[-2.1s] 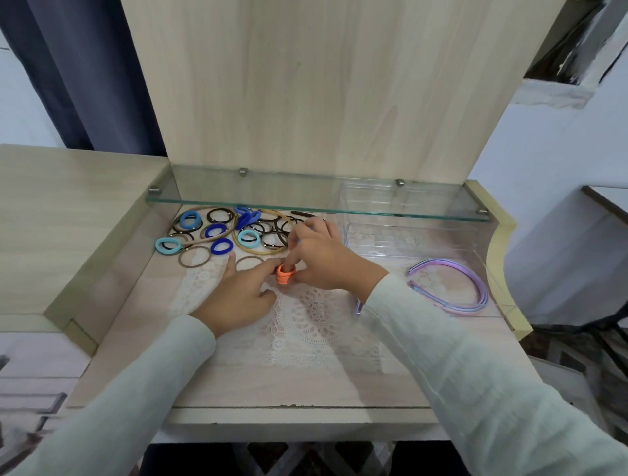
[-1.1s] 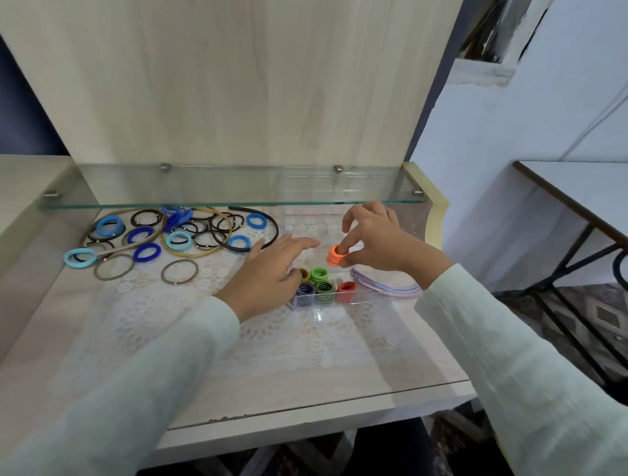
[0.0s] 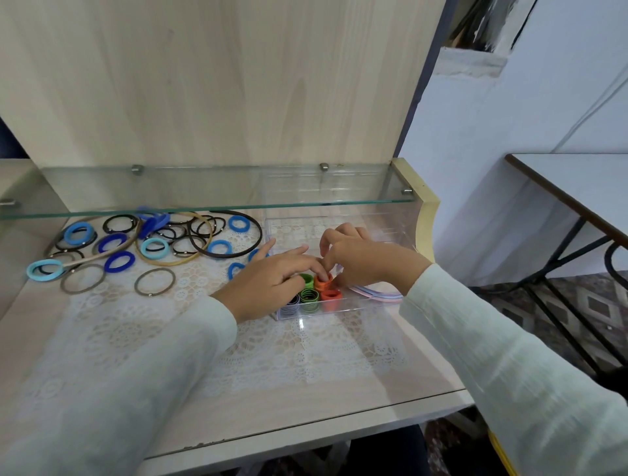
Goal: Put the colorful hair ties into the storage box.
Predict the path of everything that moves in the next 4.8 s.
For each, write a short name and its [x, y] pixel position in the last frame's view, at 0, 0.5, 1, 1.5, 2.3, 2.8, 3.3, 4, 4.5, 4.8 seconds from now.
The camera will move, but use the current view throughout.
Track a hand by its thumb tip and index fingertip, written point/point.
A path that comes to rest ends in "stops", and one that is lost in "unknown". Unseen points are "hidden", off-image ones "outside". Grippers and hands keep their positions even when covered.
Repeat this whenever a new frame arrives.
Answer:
left hand: [302, 277]/[330, 280] [296, 278]/[327, 281] [298, 275]/[327, 280] [308, 258]/[320, 270] [313, 264]/[316, 275] [306, 255]/[313, 277] [300, 252]/[308, 274] [299, 262]/[307, 267] [221, 269]/[222, 250] [158, 269]/[156, 262]
right hand: [325, 284]/[315, 279] [338, 274]/[317, 279] [353, 258]/[318, 271] [340, 274]/[335, 276] [337, 277]/[339, 282] [348, 278]/[344, 281] [349, 278]/[347, 279] [341, 272]/[323, 268] [287, 253]/[281, 238] [211, 278]/[202, 263]

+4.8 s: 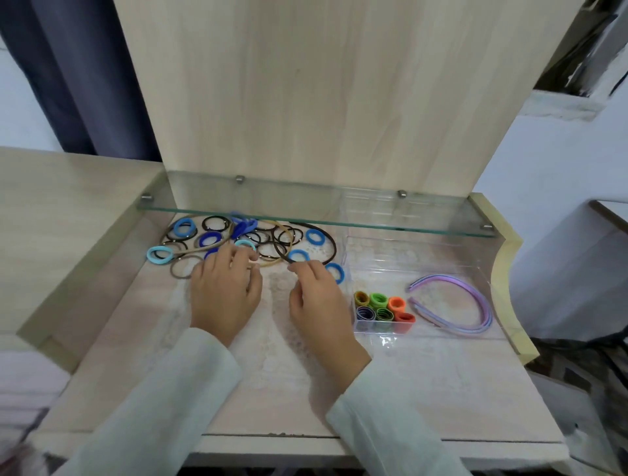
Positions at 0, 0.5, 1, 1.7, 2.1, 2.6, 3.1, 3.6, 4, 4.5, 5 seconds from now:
dark blue hair tie: [217, 257] [217, 257] [226, 266] [239, 298] stops
dark blue hair tie: [243, 229] [243, 229] [243, 229] [243, 229] [243, 229] [240, 230] [247, 230] [258, 248] [259, 269] [238, 291] [237, 295]
left hand: [251, 268]/[247, 261] [217, 277]/[211, 268] [226, 275]/[224, 270] [233, 302]/[237, 297] [198, 248]/[202, 237] [198, 254]/[199, 247] [193, 254]/[191, 244] [194, 252]/[199, 249] [197, 253]/[196, 249] [194, 255]/[199, 249] [187, 254]/[183, 251]
right hand: [299, 283]/[290, 268] [265, 277]/[275, 248] [272, 276]/[275, 254] [272, 278]/[271, 260] [272, 277]/[275, 257] [247, 241]/[238, 219] [253, 242]/[253, 232] [257, 263]/[261, 253] [263, 278]/[258, 267] [249, 300]/[240, 291] [248, 303]/[235, 292]

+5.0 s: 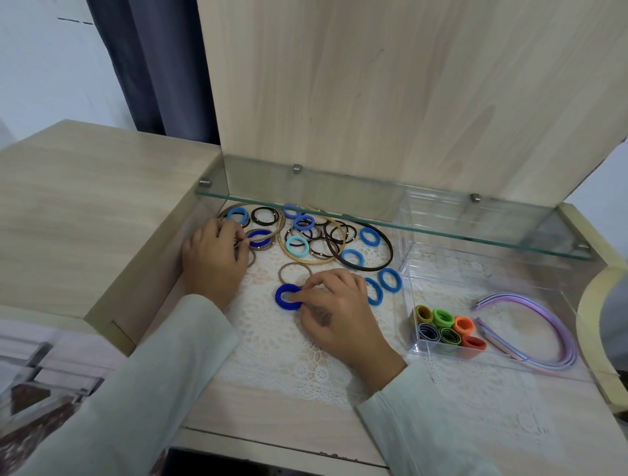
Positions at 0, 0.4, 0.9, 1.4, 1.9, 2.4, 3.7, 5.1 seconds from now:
dark blue hair tie: [289, 293] [290, 294] [290, 294] [290, 294] [290, 294] [290, 294] [290, 294] [299, 301]
dark blue hair tie: [259, 238] [259, 238] [260, 240] [255, 241] [281, 270] [290, 290] [290, 291] [300, 299]
left hand: [240, 244]/[236, 240] [245, 243]/[245, 238] [250, 247]/[251, 242] [240, 240]/[246, 239] [261, 272]/[268, 269] [271, 293]/[279, 288] [255, 290]/[270, 255] [267, 291]/[282, 252]
right hand: [302, 305]/[289, 291] [329, 282]/[323, 267] [331, 284]/[336, 260] [328, 282]/[335, 260] [328, 280]/[336, 260] [328, 280]/[335, 259] [306, 316]/[293, 291] [305, 303]/[294, 293]

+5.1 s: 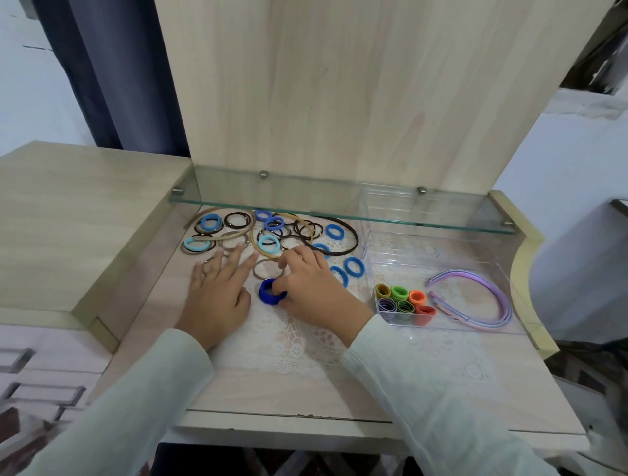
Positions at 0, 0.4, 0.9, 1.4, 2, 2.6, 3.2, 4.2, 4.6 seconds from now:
dark blue hair tie: [273, 294] [284, 298] [334, 285] [380, 264] [384, 277] stops
dark blue hair tie: [273, 292] [284, 295] [334, 282] [380, 262] [384, 274] stops
dark blue hair tie: [273, 288] [284, 292] [334, 279] [380, 260] [384, 271] stops
left hand: [243, 286]/[254, 249] [267, 302]/[286, 261] [317, 294]/[336, 260] [364, 278]/[379, 240] [360, 281]/[370, 254] [356, 282]/[368, 256] [352, 284]/[366, 257] [335, 291]/[343, 266] [328, 301]/[332, 288]
right hand: [278, 291]/[267, 284] [292, 296]/[284, 292] [345, 286]/[341, 283] [398, 270]/[392, 263] [390, 274]/[381, 270] [404, 275]/[380, 276] [404, 278]/[375, 277] [407, 268]/[382, 269] [370, 274]/[354, 263]

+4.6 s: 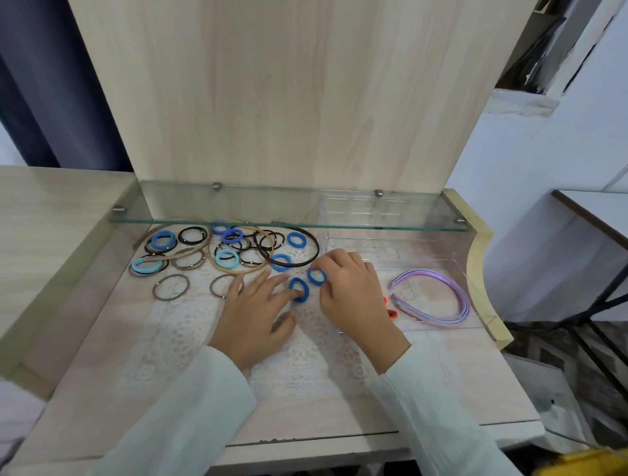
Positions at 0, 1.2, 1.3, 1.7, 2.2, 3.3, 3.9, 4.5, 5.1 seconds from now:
medium blue hair tie: [298, 290] [245, 299] stops
medium blue hair tie: [317, 275] [317, 275] [317, 275] [311, 276] [287, 279] [253, 283] [246, 295] stops
left hand: [290, 315]/[295, 299] [216, 293]/[225, 275] [212, 293]/[218, 275] [210, 294]/[213, 277] [210, 294]/[214, 276] [215, 296]/[229, 283] [215, 293]/[216, 269] [219, 287]/[218, 263] [221, 286]/[220, 262]
right hand: [330, 283]/[315, 273] [274, 300]/[282, 278] [275, 299]/[287, 277] [275, 303]/[284, 279] [279, 300]/[279, 285] [264, 292]/[259, 286] [261, 300]/[252, 293] [279, 253]/[302, 237] [292, 251]/[299, 243]

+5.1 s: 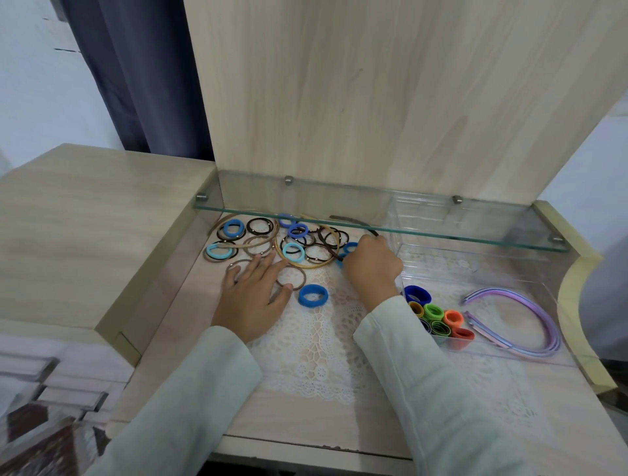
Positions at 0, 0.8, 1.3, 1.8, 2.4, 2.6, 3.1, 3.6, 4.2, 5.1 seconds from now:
medium blue hair tie: [313, 298] [313, 298] [313, 298] [313, 298] [313, 298] [313, 298] [313, 297] [312, 298] [313, 298] [354, 295]
medium blue hair tie: [313, 293] [313, 293] [313, 293] [313, 293] [313, 293] [313, 293] [312, 293] [311, 294] [312, 294] [352, 291]
medium blue hair tie: [351, 249] [340, 262] [320, 279] [314, 287] [313, 290] [312, 291] [313, 289] [311, 290] [313, 290] [353, 287]
left hand: [287, 280]/[285, 256] [287, 283]/[283, 259] [287, 289]/[282, 263] [285, 283]/[282, 260] [284, 282]/[282, 261] [283, 283]/[282, 262] [284, 284]/[282, 263] [282, 286]/[284, 265] [274, 306]/[283, 256] [325, 304]/[354, 266]
right hand: [357, 253]/[364, 245] [351, 277]/[346, 269] [327, 294]/[326, 287] [327, 299]/[322, 290] [329, 300]/[321, 291] [330, 302]/[320, 291] [331, 307]/[318, 285] [338, 308]/[319, 286] [333, 298]/[315, 284] [360, 296]/[355, 286]

